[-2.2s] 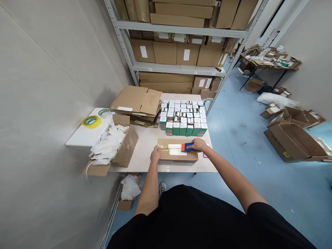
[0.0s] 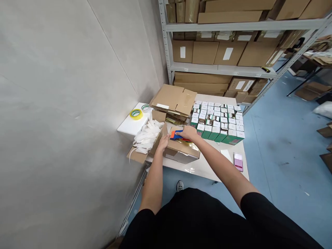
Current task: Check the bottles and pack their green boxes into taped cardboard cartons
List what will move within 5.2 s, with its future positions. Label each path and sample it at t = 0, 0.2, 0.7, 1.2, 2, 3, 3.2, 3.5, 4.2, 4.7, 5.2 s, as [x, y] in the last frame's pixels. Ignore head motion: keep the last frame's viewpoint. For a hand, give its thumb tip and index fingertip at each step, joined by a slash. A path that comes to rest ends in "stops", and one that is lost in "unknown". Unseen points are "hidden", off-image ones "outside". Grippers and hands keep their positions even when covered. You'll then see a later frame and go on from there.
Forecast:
small taped cardboard carton: [182, 147] [192, 149] [206, 149] [208, 148] [207, 147] [190, 144] [189, 144] [188, 145] [208, 153] [212, 157] [212, 156]
blue and orange tape dispenser: [177, 135] [183, 140] [200, 141] [212, 142] [232, 146] [199, 140] [188, 138] [186, 139] [204, 146] [206, 149] [223, 156]
left hand: [169, 134]/[171, 135] [175, 139]/[178, 138] [191, 137]/[194, 138] [191, 137]/[192, 139] [191, 137]/[192, 138] [175, 130]/[174, 129] [179, 131]/[175, 128] [178, 131]/[176, 128] [194, 139]/[194, 137] [197, 144]/[194, 143] [196, 144]/[194, 143]
right hand: [175, 134]/[184, 132] [180, 137]/[188, 134] [198, 139]/[206, 138] [210, 140]/[219, 140] [233, 145]/[241, 147] [199, 138]/[206, 144] [187, 136]/[195, 140] [186, 137]/[194, 140] [203, 144]/[210, 146] [204, 148]/[211, 148] [223, 155]/[230, 155]

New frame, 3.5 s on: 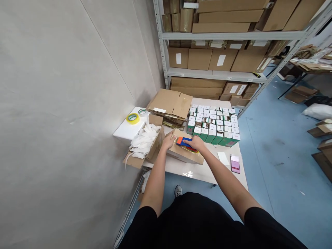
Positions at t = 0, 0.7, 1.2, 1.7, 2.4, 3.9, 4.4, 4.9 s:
small taped cardboard carton: [185, 148] [206, 156] [210, 160] [210, 159] [209, 157] [196, 154] [203, 154] [202, 153]
blue and orange tape dispenser: [184, 142] [201, 149] [203, 152] [220, 158] [245, 165] [189, 143] [211, 146] [226, 149]
left hand: [175, 135]/[173, 132] [191, 142]/[191, 140] [194, 147]/[192, 146] [193, 147]/[191, 146] [193, 145]/[191, 146] [182, 139]/[183, 140] [189, 143]/[190, 143] [188, 143]/[189, 143]
right hand: [183, 140]/[191, 143] [200, 146]/[207, 148] [201, 151]/[208, 150] [220, 157]/[227, 157] [243, 164]/[253, 168] [188, 142]/[194, 139] [208, 145]/[215, 144] [229, 149]/[235, 149]

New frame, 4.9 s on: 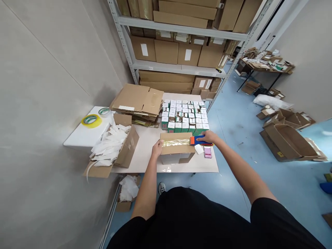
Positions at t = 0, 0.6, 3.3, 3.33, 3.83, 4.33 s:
small taped cardboard carton: [177, 148] [176, 147] [172, 157] [172, 157] [167, 157] [167, 157]
blue and orange tape dispenser: [197, 140] [205, 141] [202, 161] stops
left hand: [162, 141]/[164, 141] [162, 140]/[163, 140] [167, 155]/[163, 146] [169, 154]/[165, 145] [193, 142]/[191, 137] [196, 145]/[194, 140]
right hand: [199, 140]/[205, 139] [204, 141]/[211, 142] [187, 147]/[187, 145] [187, 146]/[187, 143] [203, 139]/[203, 136] [198, 153]/[197, 148]

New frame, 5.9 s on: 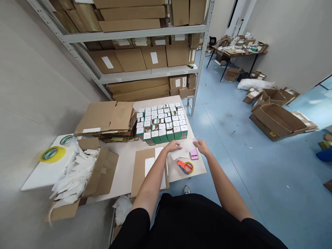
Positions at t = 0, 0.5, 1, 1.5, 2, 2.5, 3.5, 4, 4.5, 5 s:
white shipping label: [187, 145] [191, 143] [171, 141] [160, 141] [160, 140] [160, 141] [173, 144] [162, 147] [139, 157] outside
label backing paper: hidden hidden hidden hidden hidden hidden hidden hidden [145, 152] [91, 188]
left hand: [182, 148]/[181, 148] [183, 145]/[183, 143] [169, 145]/[168, 145] [160, 144]/[160, 144] [161, 144]/[161, 143] [162, 144]/[160, 143] [165, 144]/[173, 144] [153, 148]/[154, 150] [133, 162]/[139, 164] outside

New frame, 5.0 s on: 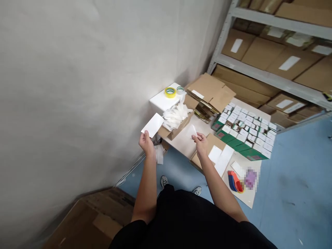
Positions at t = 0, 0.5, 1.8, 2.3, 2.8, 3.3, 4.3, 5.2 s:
small taped cardboard carton: [213, 156] [213, 156] [213, 156] [213, 156] [213, 156] [213, 156] [209, 152] [198, 141]
white shipping label: [153, 125] [126, 148] [214, 135] [225, 147] [214, 160] [212, 162] [210, 164] hidden
label backing paper: [193, 131] [148, 153] hidden hidden hidden hidden hidden hidden
left hand: [146, 131]/[150, 133] [124, 148]/[127, 154] [212, 148]/[211, 143] [219, 152]/[214, 150] [206, 162]/[205, 161] [204, 165]/[204, 164] [202, 162]/[206, 156] [188, 147]/[187, 138]
right hand: [193, 135]/[195, 134] [149, 149]/[152, 148] [216, 144]/[213, 145] [225, 154]/[222, 156] [211, 165]/[215, 166] [208, 168]/[211, 169] unknown

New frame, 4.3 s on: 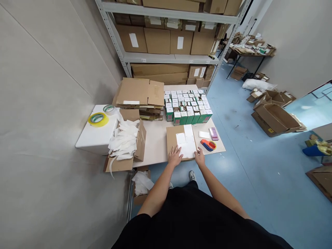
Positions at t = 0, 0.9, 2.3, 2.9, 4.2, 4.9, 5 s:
small taped cardboard carton: [181, 142] [166, 142] outside outside outside stops
left hand: [182, 155]/[181, 147] [162, 155]/[155, 148] outside outside outside unknown

